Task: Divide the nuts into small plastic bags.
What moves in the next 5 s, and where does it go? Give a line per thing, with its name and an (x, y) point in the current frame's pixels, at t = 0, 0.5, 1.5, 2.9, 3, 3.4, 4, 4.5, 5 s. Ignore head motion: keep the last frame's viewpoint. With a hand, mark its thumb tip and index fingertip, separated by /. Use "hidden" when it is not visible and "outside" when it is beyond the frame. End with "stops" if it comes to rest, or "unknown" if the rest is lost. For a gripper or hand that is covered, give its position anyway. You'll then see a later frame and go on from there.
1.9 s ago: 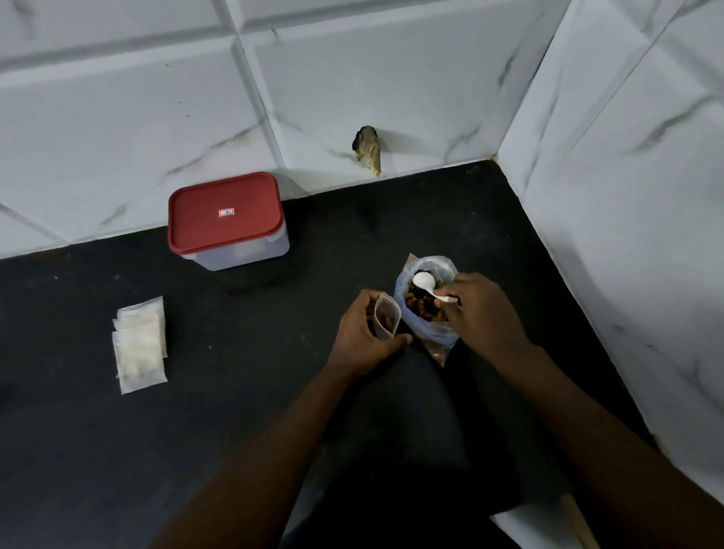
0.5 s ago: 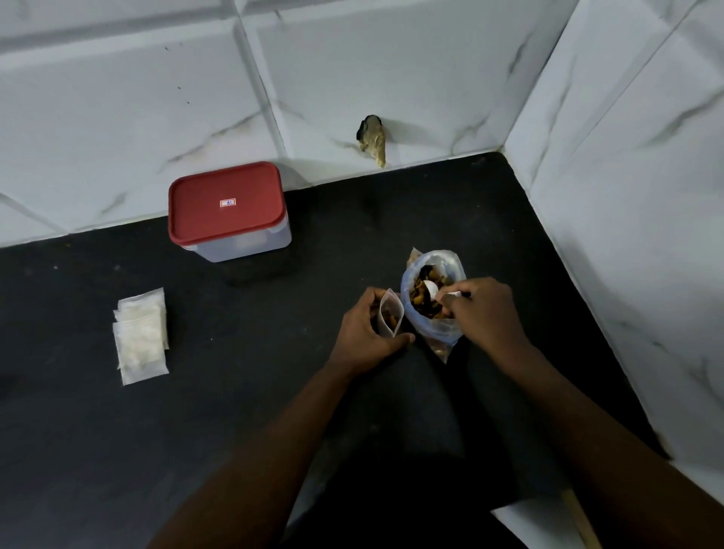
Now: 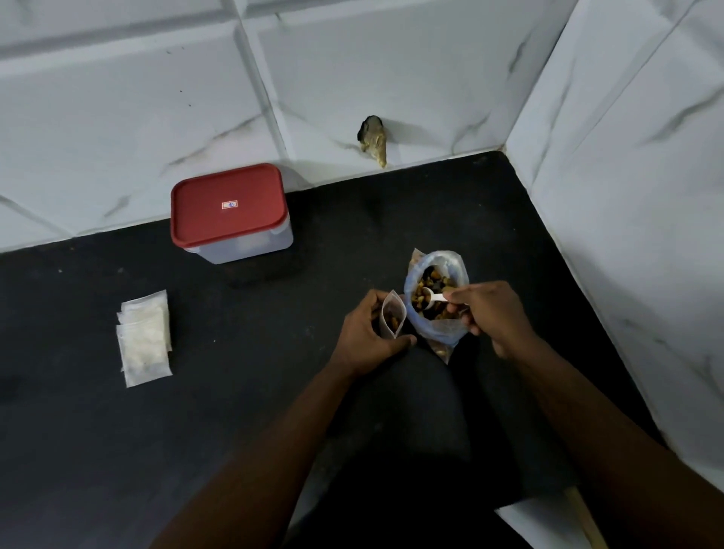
white plastic measuring spoon: (436, 298) (439, 299) (412, 306) (433, 303) (432, 303) (445, 296) (416, 302) (409, 313) (447, 299)
left hand: (412, 337)/(398, 300) (413, 337)/(399, 301) (416, 326)/(401, 297) (410, 337)/(398, 303) (411, 336)/(398, 301) (412, 332)/(397, 299) (417, 323)/(403, 298) (415, 322)/(402, 304) (401, 327)/(397, 295)
right hand: (444, 293)/(447, 304) (454, 297)/(458, 307) (429, 309)/(426, 306) (444, 297)/(438, 298) (443, 299)/(437, 300) (465, 299)/(458, 301) (437, 300)/(430, 307) (428, 325)/(417, 310) (462, 306)/(455, 303)

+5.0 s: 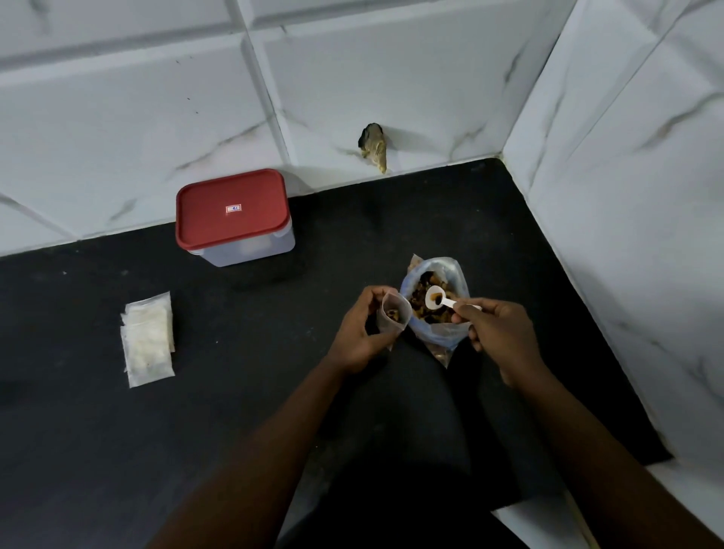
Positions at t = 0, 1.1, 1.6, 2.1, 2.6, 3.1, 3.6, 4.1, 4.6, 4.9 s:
small clear zip bag: (393, 314) (351, 334) (295, 341) (261, 349) (248, 339) (248, 334) (254, 324) (254, 321) (249, 317) (249, 317)
left hand: (401, 328)/(397, 296) (343, 317)/(349, 312) (281, 323)/(289, 330) (241, 332)/(254, 328) (227, 325)/(238, 325) (221, 321)/(235, 323) (225, 313)/(233, 311) (221, 315)/(222, 302) (171, 337)/(162, 326) (139, 354)/(124, 340)
right hand: (460, 307)/(454, 305) (373, 316)/(372, 314) (312, 319)/(311, 318) (258, 325)/(256, 328) (250, 320)/(247, 318) (257, 313)/(258, 313) (259, 305)/(264, 303) (265, 298)/(269, 289) (210, 335)/(211, 328) (172, 346)/(177, 339)

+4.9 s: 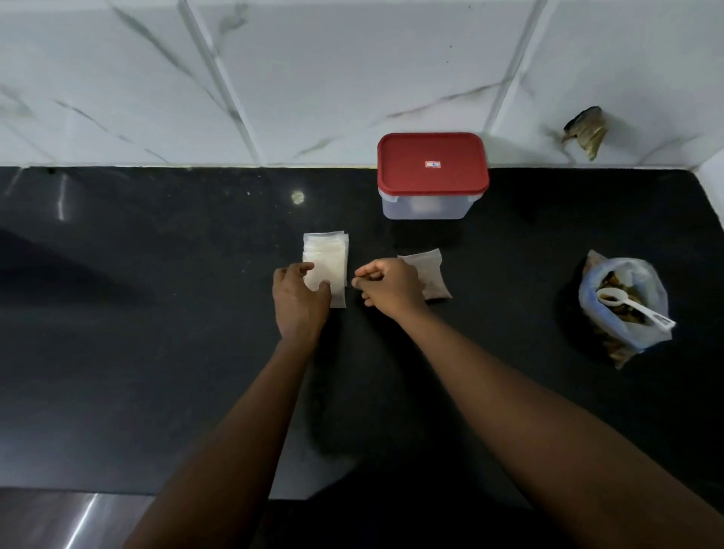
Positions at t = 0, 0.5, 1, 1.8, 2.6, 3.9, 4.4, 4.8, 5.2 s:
white plastic measuring spoon: (631, 303) (631, 303) (631, 303) (631, 303) hidden hidden (630, 306) (639, 299) (653, 298)
small clear zip bag: (326, 278) (327, 277) (384, 273) (519, 308) (593, 310) (600, 307) (592, 304) (594, 309) (596, 314)
left hand: (324, 280)/(310, 264) (315, 283)/(302, 264) (361, 271)/(369, 262) (500, 304)/(515, 279) (611, 330)/(609, 291) (625, 325)/(605, 297) (615, 329)/(594, 292) (615, 334)/(598, 297) (616, 339)/(601, 302)
right hand: (356, 281)/(357, 275) (339, 287)/(350, 271) (403, 273)/(405, 268) (538, 297)/(531, 290) (595, 305)/(597, 292) (609, 311)/(614, 291) (656, 328)/(672, 321) (671, 311)/(677, 304) (689, 299)/(686, 287)

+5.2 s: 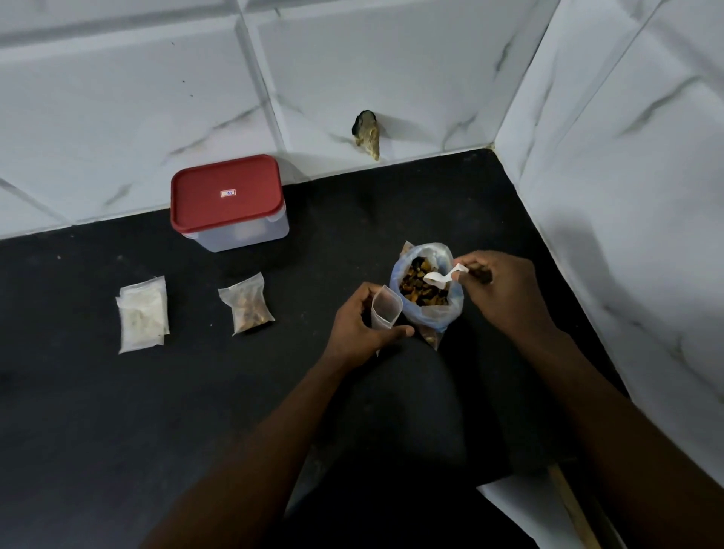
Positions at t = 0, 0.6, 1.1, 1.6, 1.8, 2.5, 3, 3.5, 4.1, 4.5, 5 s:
white plastic measuring spoon: (445, 278) (440, 285) (437, 291) (437, 283) (440, 276) (407, 290) (403, 299) (424, 279) (432, 291) stops
small clear zip bag: (386, 308) (393, 318) (398, 318) (391, 316) (385, 305) (383, 297) (385, 303) (382, 298) (377, 304) (381, 305) (383, 306)
left hand: (410, 327)/(393, 295) (414, 339)/(402, 306) (416, 340)/(406, 306) (412, 337)/(399, 303) (407, 325)/(392, 292) (406, 310)/(393, 283) (410, 310)/(396, 292) (406, 311)/(394, 288) (399, 322)/(389, 289) stops
right hand: (458, 275)/(455, 265) (450, 275)/(442, 269) (462, 287)/(453, 281) (462, 290)/(456, 283) (466, 284)/(459, 277) (433, 296)/(430, 277) (434, 310)/(430, 296) (453, 292)/(450, 279) (447, 288)/(441, 280) (444, 294)/(440, 287) (449, 298)/(444, 292)

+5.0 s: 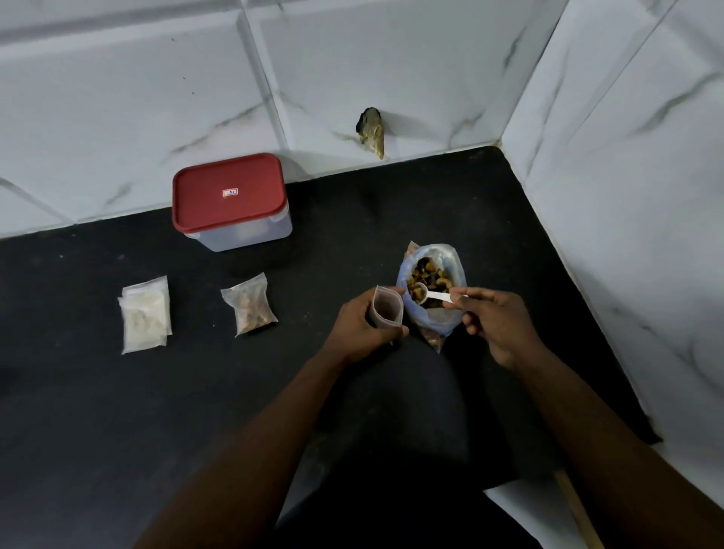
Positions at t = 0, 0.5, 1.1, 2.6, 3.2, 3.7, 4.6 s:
white plastic measuring spoon: (432, 294) (444, 284) (411, 301) (435, 274) (436, 275) (432, 285) (433, 286)
right hand: (454, 300)/(449, 294) (469, 296)/(462, 289) (438, 310)/(435, 295) (445, 280)/(444, 270) (444, 283)/(442, 270) (444, 283)/(441, 278) (455, 289)/(450, 284)

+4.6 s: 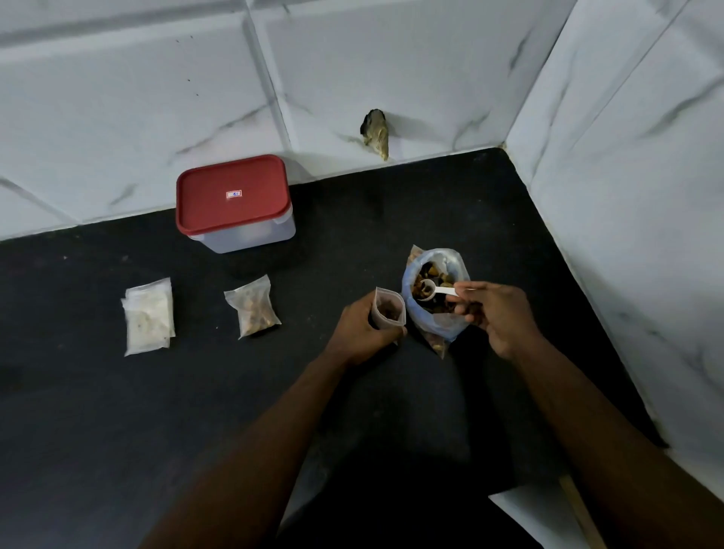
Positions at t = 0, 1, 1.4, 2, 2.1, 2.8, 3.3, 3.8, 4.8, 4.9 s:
white plastic measuring spoon: (438, 290) (408, 299) (403, 308) (408, 309) (413, 303) (442, 302) stops
small clear zip bag: (388, 309) (385, 308) (385, 311) (386, 311) (385, 310) (380, 310) (368, 319) (338, 337) (243, 365) (240, 363)
left hand: (402, 330)/(398, 301) (396, 322)/(397, 297) (403, 326)/(397, 303) (401, 327)/(397, 304) (402, 326)/(399, 301) (398, 327)/(393, 302) (391, 332)/(383, 312) (363, 356)/(352, 322) (227, 348)/(239, 349) (222, 345)/(235, 349)
right hand: (460, 293)/(454, 287) (433, 305)/(427, 294) (421, 322)/(418, 310) (427, 321)/(425, 308) (434, 316)/(433, 303) (446, 299)/(451, 291) (387, 326)/(389, 313) (351, 331)/(354, 324) (259, 348)/(254, 330) (255, 346)/(250, 332)

